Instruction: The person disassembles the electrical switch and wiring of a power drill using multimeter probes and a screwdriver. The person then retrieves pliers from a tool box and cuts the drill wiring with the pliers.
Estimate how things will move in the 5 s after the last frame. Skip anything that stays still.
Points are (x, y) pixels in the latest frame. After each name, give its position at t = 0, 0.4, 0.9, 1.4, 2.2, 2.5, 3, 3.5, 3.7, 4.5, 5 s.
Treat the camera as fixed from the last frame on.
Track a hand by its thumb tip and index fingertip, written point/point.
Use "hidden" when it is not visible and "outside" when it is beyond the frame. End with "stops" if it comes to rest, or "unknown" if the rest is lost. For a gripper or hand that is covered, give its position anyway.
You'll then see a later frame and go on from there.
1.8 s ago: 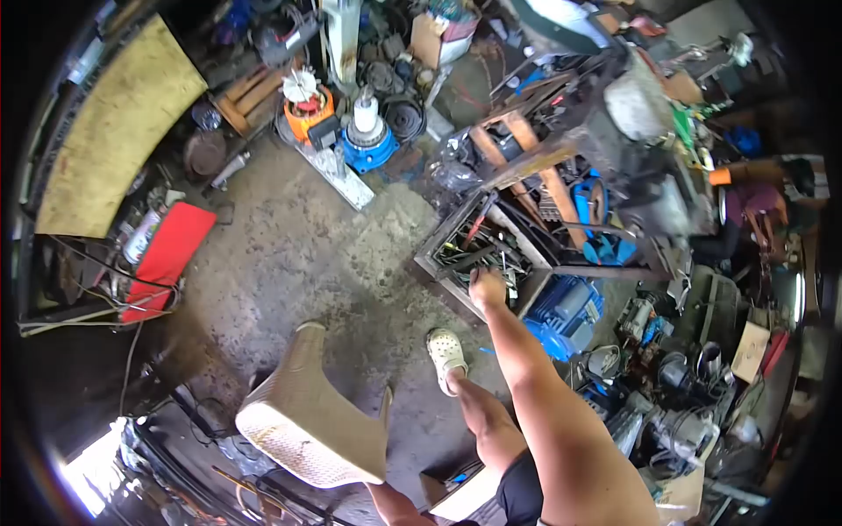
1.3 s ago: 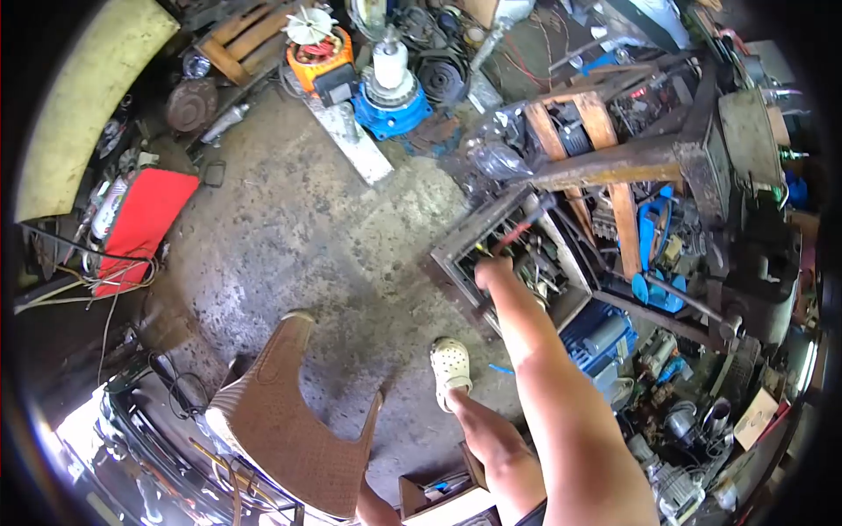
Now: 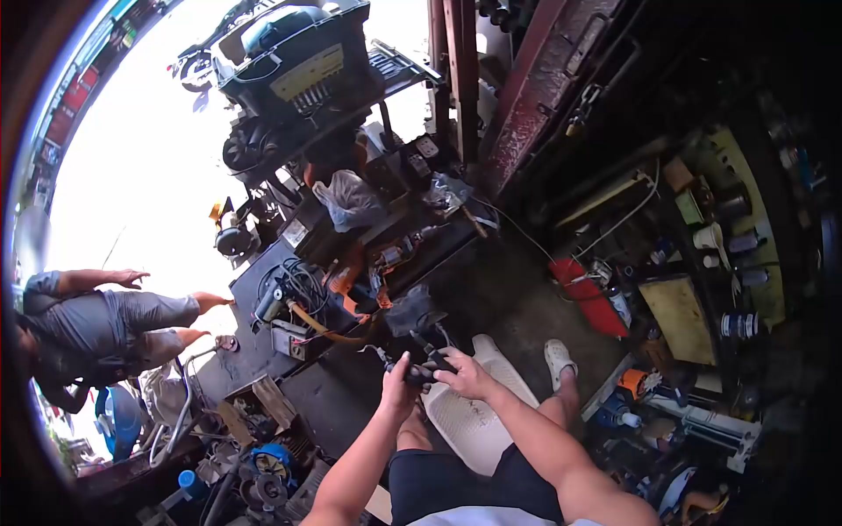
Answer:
teal-handled cutting pliers: (435, 360) (398, 337) (392, 321) (401, 305) (521, 348) (518, 353) (515, 350) (503, 357) (498, 346) (362, 329) (376, 291)
black power cord: (410, 373) (389, 352) (387, 330) (362, 349) (384, 332) (383, 336) (386, 336) (378, 329) (375, 336) (359, 347) (361, 303)
left hand: (402, 353)/(415, 366) (357, 334)/(371, 344) (355, 322)/(365, 338) (309, 360)/(322, 371) (352, 326)/(354, 340) (352, 327)/(355, 341) (358, 328)/(362, 339) (379, 322)/(377, 336) (376, 327)/(376, 340) (322, 332)/(332, 347) (360, 304)/(361, 294)
right hand: (436, 376)/(428, 365) (412, 346)/(417, 351) (407, 328)/(406, 326) (406, 318)/(401, 315) (518, 364)/(522, 360) (517, 369)/(520, 364) (516, 363)/(521, 359) (505, 371)/(507, 368) (506, 362)/(509, 357) (366, 349)/(369, 345) (375, 310)/(373, 305)

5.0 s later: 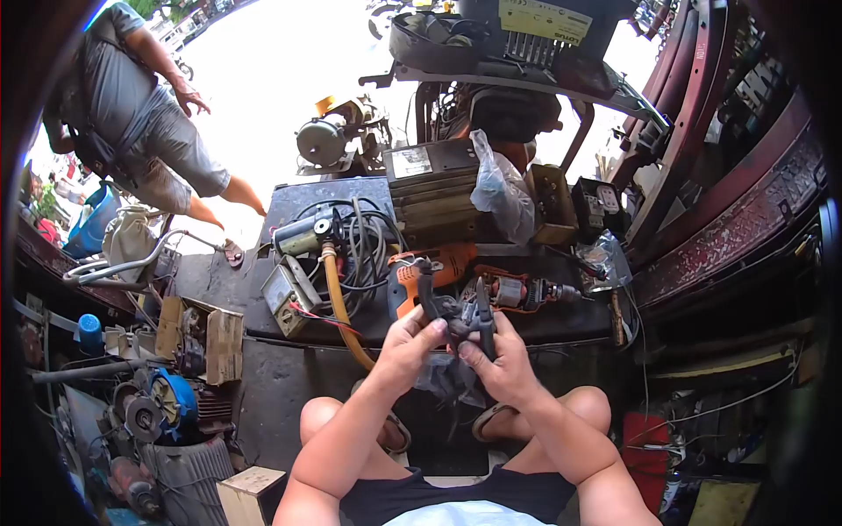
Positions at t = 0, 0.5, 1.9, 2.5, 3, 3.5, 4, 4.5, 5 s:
teal-handled cutting pliers: (484, 320) (512, 341) (539, 339) (488, 363) (473, 365) (472, 361) (494, 415) (548, 392) (571, 334)
black power cord: (445, 322) (437, 340) (497, 360) (448, 353) (441, 356) (444, 351) (491, 391) (452, 394) (443, 396)
left hand: (443, 322)/(451, 309) (418, 339)/(444, 348) (476, 372)/(476, 373) (420, 346)/(429, 355) (424, 349)/(432, 361) (431, 348)/(433, 352) (504, 377)/(489, 380) (465, 342)/(466, 362) (451, 354)/(462, 359)
right hand: (462, 350)/(460, 339) (534, 364)/(533, 351) (509, 347)/(515, 352) (501, 386)/(489, 372) (495, 387)/(479, 361) (489, 382)/(485, 353) (482, 445)/(477, 432) (533, 415)/(527, 390) (561, 317)/(571, 327)

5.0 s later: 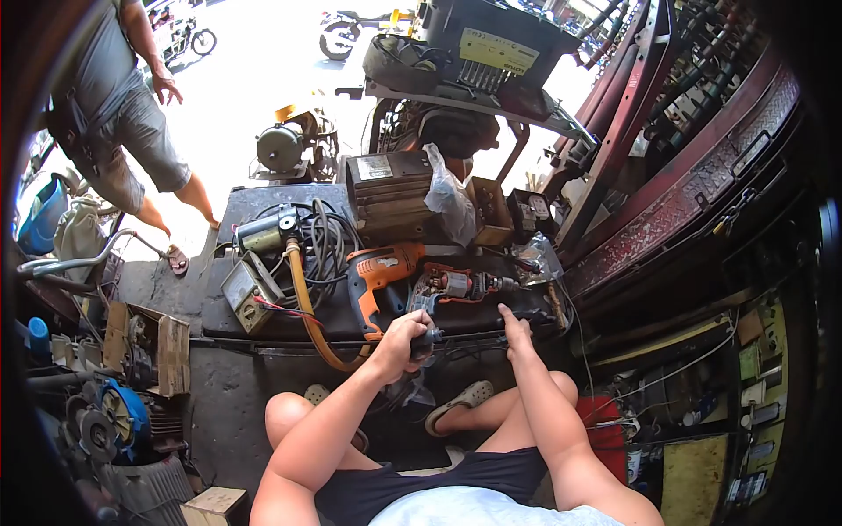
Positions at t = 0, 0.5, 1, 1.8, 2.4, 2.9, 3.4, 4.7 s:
teal-handled cutting pliers: (513, 322) (517, 311) (517, 311) (517, 311) (518, 330) (535, 347) (525, 292) (506, 304)
black power cord: (416, 368) (432, 343) (449, 353) (494, 346) (493, 357) (514, 362) (497, 316) (469, 337)
black cord sleeve with wire stub: (424, 342) (412, 316) (392, 319) (421, 341) (356, 299) (445, 353) (433, 334) hidden
left hand: (420, 328)/(429, 332) (426, 310)/(422, 325) (409, 313)/(419, 322) (443, 339)/(439, 343) (378, 290)/(377, 303) (443, 368)/(441, 360) (442, 341)/(438, 334) (373, 306)/(340, 280)
right hand: (503, 308)/(512, 318) (441, 350)/(425, 347) (464, 363)/(447, 379) (507, 326)/(505, 330) (507, 348)/(504, 349) (552, 393)/(527, 375) (503, 324)/(496, 315) (479, 326)/(478, 327)

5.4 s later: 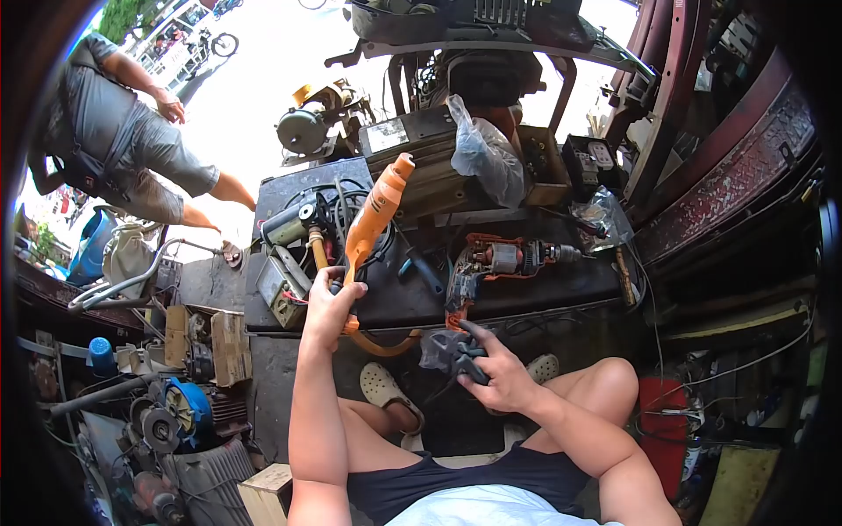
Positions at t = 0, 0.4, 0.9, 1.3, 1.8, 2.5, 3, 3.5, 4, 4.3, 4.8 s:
teal-handled cutting pliers: (464, 360) (451, 363) (446, 362) (445, 363) (444, 365) (443, 364) (446, 359) stops
orange drill housing half: (371, 221) (384, 236) (408, 235) (395, 234) (371, 249) (386, 248) (389, 247) (384, 246) (384, 248) (389, 249) (407, 243)
left hand: (361, 288)/(349, 273) (365, 297)/(338, 275) (380, 303)/(353, 272) (369, 298)/(341, 272) (368, 291)/(363, 277) (370, 292)/(365, 279) (367, 293)/(364, 278) (367, 289)/(360, 281) (369, 291)/(362, 280) (379, 292)/(369, 283) (389, 291)/(358, 277)

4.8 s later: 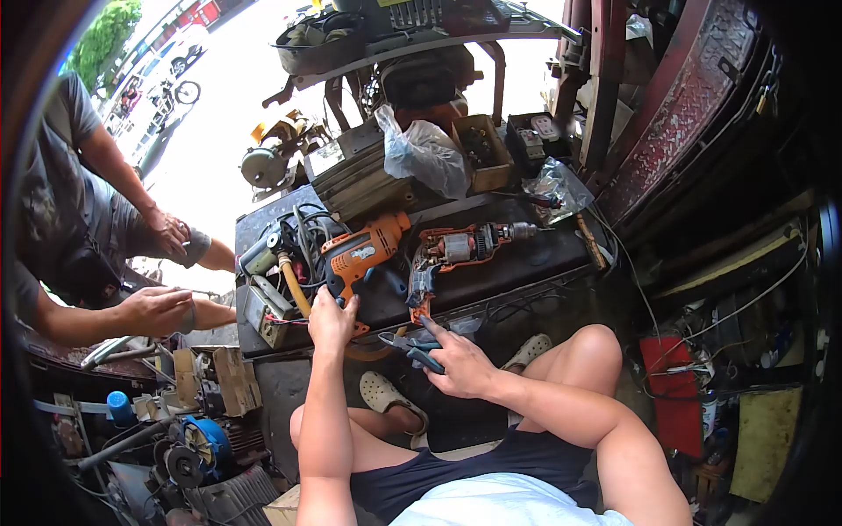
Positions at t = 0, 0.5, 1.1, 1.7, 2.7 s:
teal-handled cutting pliers: (416, 351) (413, 353) (414, 357) (399, 352) (448, 313)
orange drill housing half: (362, 251) (363, 251) (364, 250) (335, 266) (353, 264)
left hand: (355, 298)/(327, 291) (356, 296)/(325, 289) (364, 295)/(331, 290) (323, 316)/(297, 309) (344, 310)/(316, 302)
right hand: (430, 373)/(436, 366) (430, 376)/(436, 367) (429, 378)/(429, 366) (418, 377)/(422, 368) (434, 333)/(430, 329)

